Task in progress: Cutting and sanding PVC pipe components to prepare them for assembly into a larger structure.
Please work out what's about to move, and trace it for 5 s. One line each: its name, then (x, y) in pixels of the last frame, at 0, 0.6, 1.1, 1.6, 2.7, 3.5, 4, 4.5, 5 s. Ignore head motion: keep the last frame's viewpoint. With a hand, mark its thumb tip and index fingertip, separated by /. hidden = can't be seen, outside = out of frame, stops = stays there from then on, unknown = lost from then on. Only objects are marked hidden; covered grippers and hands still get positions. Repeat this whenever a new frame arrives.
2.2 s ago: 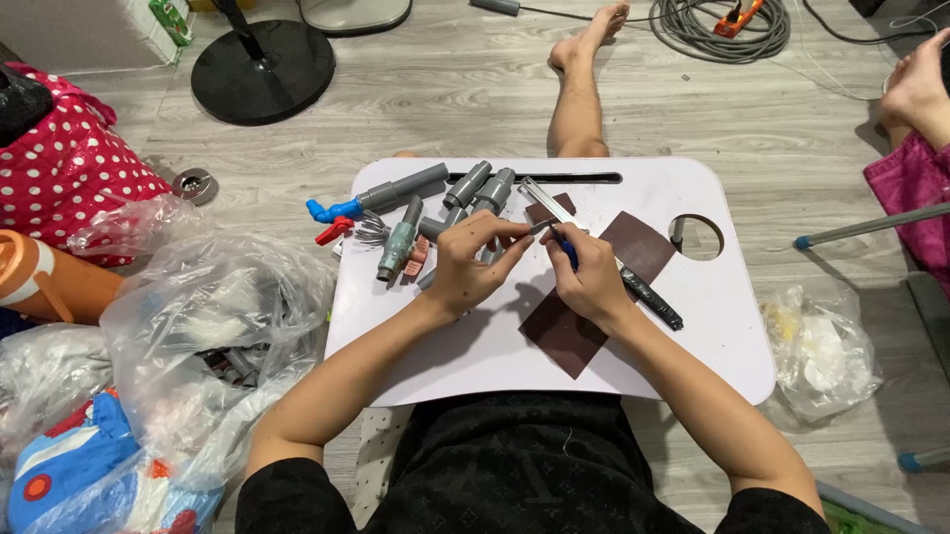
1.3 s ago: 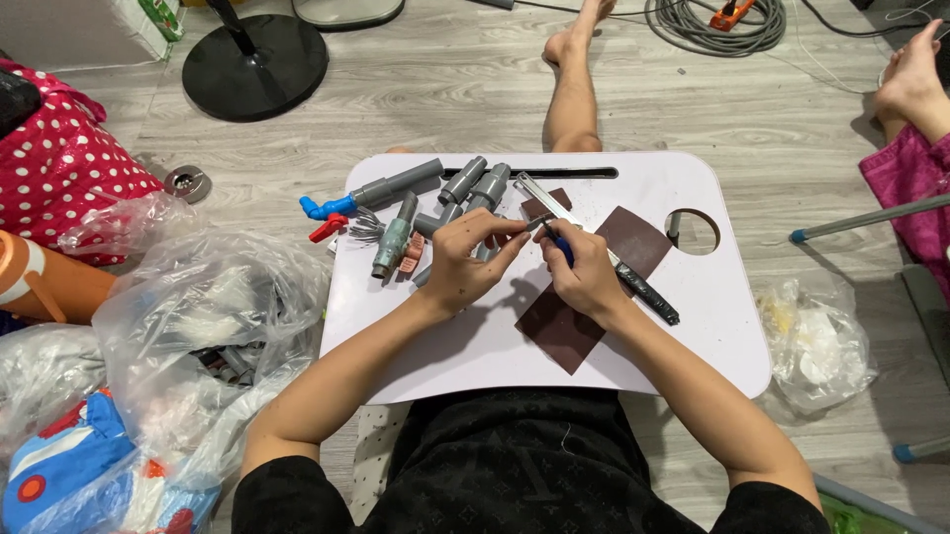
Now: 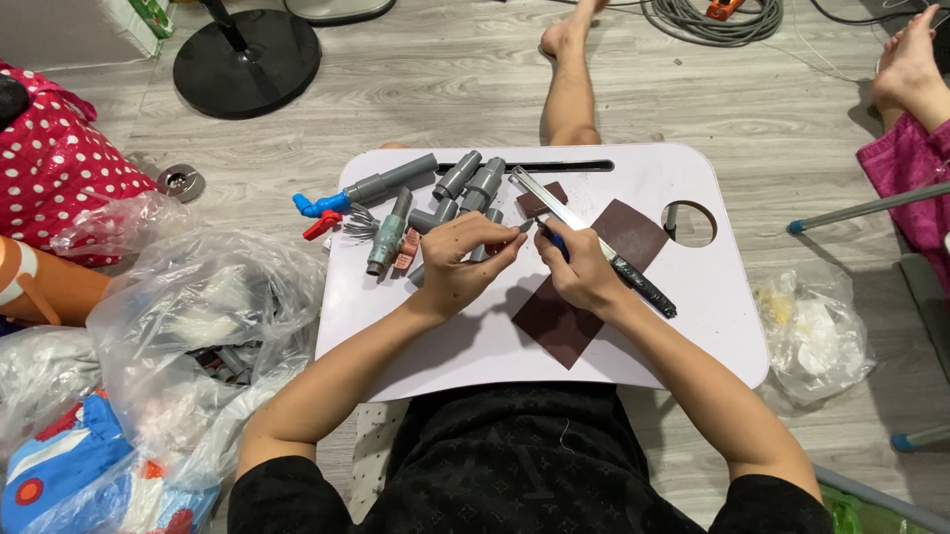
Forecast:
left hand: (519, 231)/(521, 236) (522, 231)/(522, 226) (517, 221)/(513, 220) (516, 224)/(522, 216) (504, 216)/(513, 213) (509, 217)/(506, 199) stops
right hand: (541, 239)/(539, 258) (537, 246)/(534, 254) (534, 242)/(530, 244) (537, 231)/(530, 213) (531, 234)/(535, 234) stops

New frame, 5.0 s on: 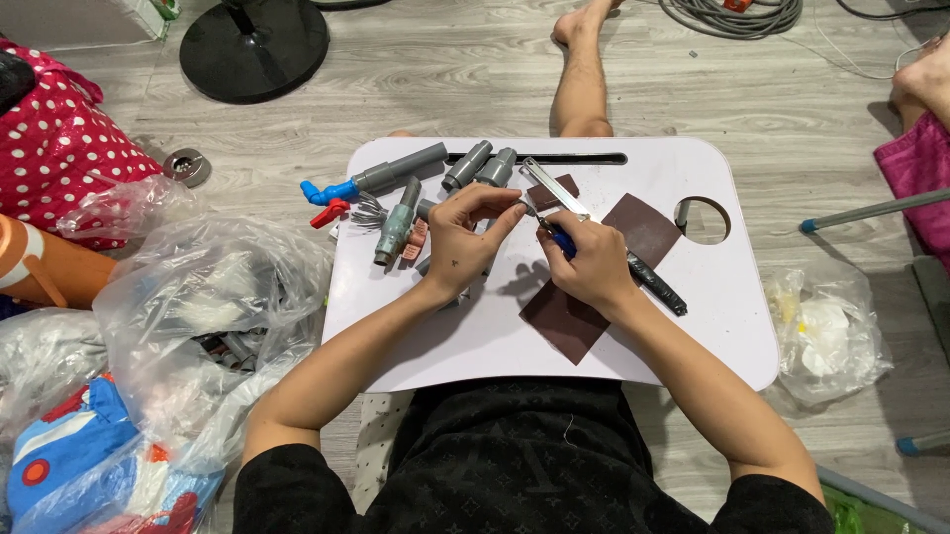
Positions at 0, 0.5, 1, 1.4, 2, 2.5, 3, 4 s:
right hand: (544, 237)/(545, 229) (543, 235)/(544, 232) (535, 234)/(547, 246) (525, 233)/(545, 259) (527, 231)/(544, 245) (535, 237)/(541, 237) (537, 239)/(538, 236) (534, 240)/(537, 247)

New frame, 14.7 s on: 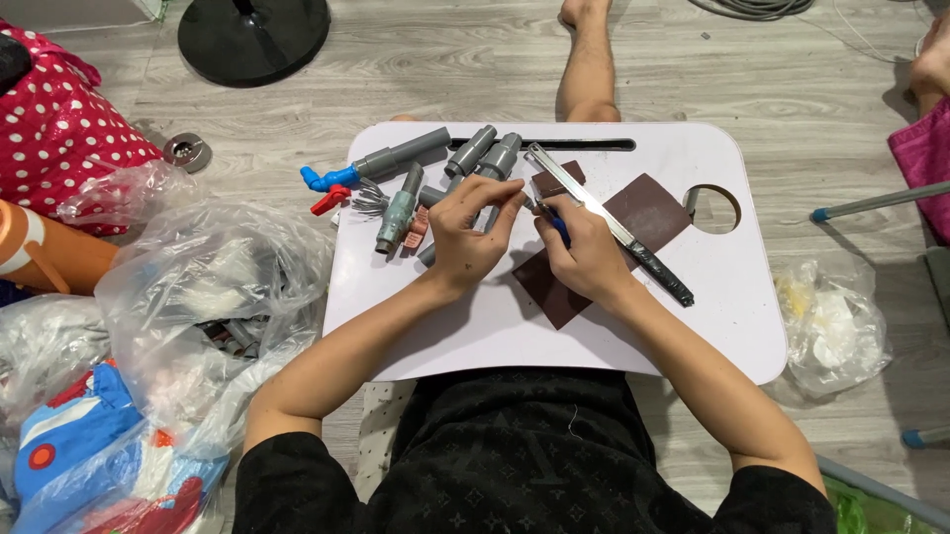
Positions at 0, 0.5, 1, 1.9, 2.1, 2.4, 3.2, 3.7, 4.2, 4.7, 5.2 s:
right hand: (541, 222)/(535, 216) (547, 219)/(541, 225) (542, 225)/(542, 226) (542, 232)/(543, 237) (543, 227)/(547, 236) (545, 228)/(549, 230) (542, 232)/(544, 239) (544, 226)/(548, 229) (540, 230)/(539, 230) (541, 228)/(544, 243) (539, 225)/(544, 234)

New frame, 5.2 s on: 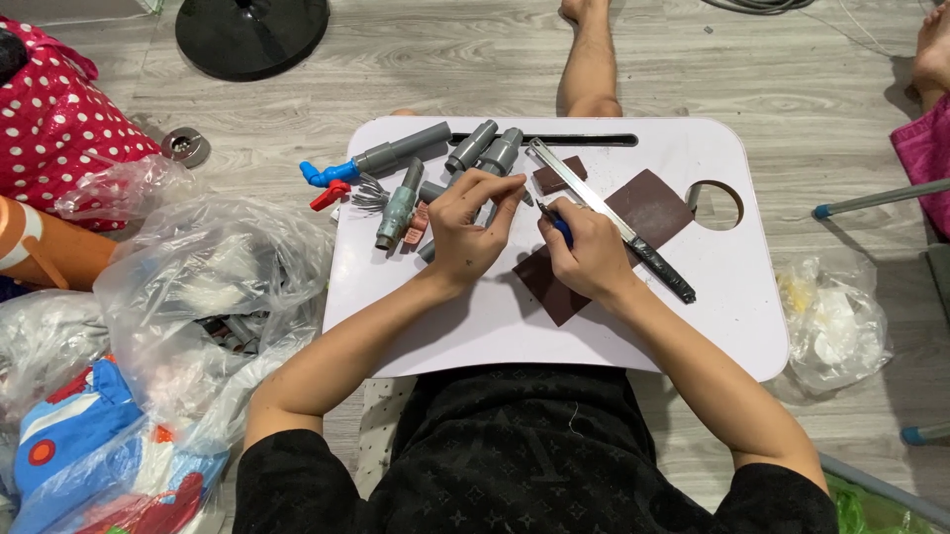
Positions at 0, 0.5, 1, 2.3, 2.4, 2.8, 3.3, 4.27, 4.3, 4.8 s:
left hand: (516, 183)/(525, 177) (519, 184)/(524, 179) (518, 183)/(523, 179) (517, 183)/(522, 180) (517, 183)/(522, 181) (514, 182)/(522, 180) (514, 181)/(522, 180) (513, 183)/(507, 160) (513, 183)/(507, 160) (516, 185)/(513, 170)
right hand: (542, 219)/(547, 229) (542, 224)/(540, 229) (541, 225)/(541, 229) (539, 223)/(541, 231) (539, 223)/(542, 231) (539, 224)/(541, 230) (538, 225)/(542, 234) (537, 224)/(547, 249) stops

